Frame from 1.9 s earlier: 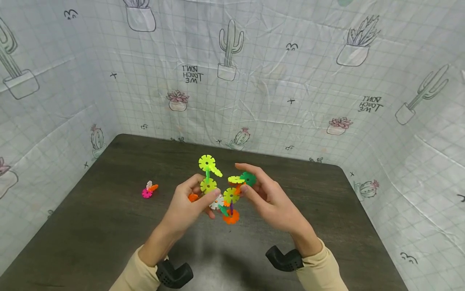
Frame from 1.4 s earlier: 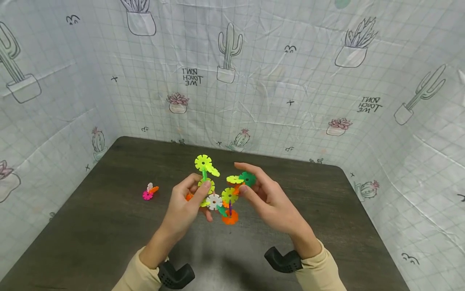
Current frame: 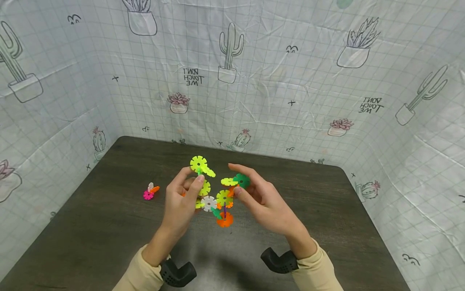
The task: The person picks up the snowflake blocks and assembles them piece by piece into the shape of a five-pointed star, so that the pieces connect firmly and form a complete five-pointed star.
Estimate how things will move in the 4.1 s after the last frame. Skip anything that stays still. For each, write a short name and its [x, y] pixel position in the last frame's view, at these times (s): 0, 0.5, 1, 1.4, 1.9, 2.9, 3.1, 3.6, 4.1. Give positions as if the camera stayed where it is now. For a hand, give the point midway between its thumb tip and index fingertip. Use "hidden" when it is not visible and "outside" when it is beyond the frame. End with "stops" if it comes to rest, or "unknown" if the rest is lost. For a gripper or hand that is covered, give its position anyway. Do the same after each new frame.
large multicolored snowflake block assembly: [214, 192] [215, 191] [213, 190] [211, 192] [209, 191] [215, 194] [218, 195] [223, 197] [221, 198]
orange snowflake disc: hidden hidden hidden hidden hidden [264, 161] [267, 154] [230, 179] [226, 183]
left hand: [212, 175] [211, 173] [206, 173] [204, 174] [205, 170] [212, 173] [216, 174] [222, 173] [220, 173]
right hand: [239, 179] [243, 175] [257, 160] [240, 200] [237, 206] [270, 159] [276, 156] [242, 177] [234, 181]

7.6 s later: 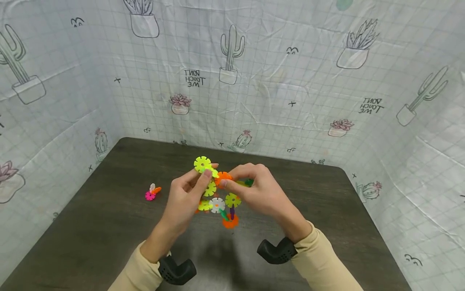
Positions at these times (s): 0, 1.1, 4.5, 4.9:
large multicolored snowflake block assembly: [220, 196] [223, 198] [210, 180] [216, 183]
pink, white and orange snowflake block cluster: [152, 192] [152, 192] hidden [265, 147]
orange snowflake disc: [223, 179] [228, 182] [210, 161] [216, 165]
left hand: [224, 170] [230, 174] [212, 160] [220, 165]

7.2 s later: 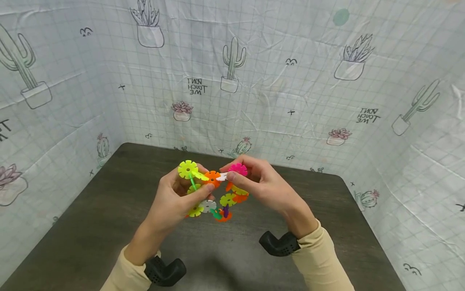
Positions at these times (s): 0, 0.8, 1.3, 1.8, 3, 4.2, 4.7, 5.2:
large multicolored snowflake block assembly: [212, 196] [215, 190] [217, 190] [226, 194] [227, 206] [219, 207] stops
pink, white and orange snowflake block cluster: [233, 172] [230, 164] [227, 162] [228, 166] [219, 176] [209, 175] stops
orange snowflake disc: [212, 179] [212, 172] [210, 172] [217, 180] [210, 192] [202, 194] stops
left hand: [219, 180] [215, 172] [212, 173] [218, 184] [233, 190] [222, 183] stops
right hand: [232, 175] [242, 179] [247, 179] [251, 174] [247, 187] unknown

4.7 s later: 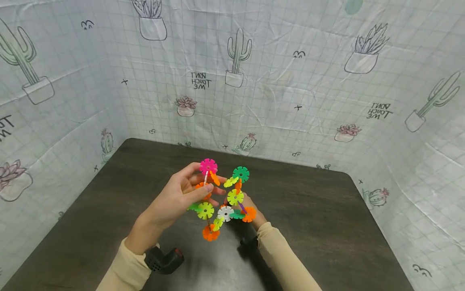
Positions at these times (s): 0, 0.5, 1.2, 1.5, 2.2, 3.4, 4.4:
large multicolored snowflake block assembly: [221, 205] [221, 206] [232, 209] [233, 210] stops
pink, white and orange snowflake block cluster: [210, 171] [211, 171] [223, 174] [225, 175] [221, 179] [218, 177] [219, 176]
orange snowflake disc: [203, 192] [203, 193] [216, 194] [217, 194] stops
left hand: [224, 180] [223, 181] [236, 182] [238, 184] [233, 181] stops

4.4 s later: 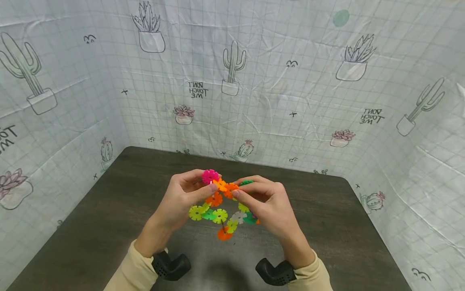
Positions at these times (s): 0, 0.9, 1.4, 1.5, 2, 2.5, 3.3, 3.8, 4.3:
left hand: [227, 183] [233, 189] [234, 191] [234, 190] [229, 186] [228, 185] [230, 185] stops
right hand: [241, 195] [243, 198] [248, 193] [249, 192] [254, 189] [250, 189] stops

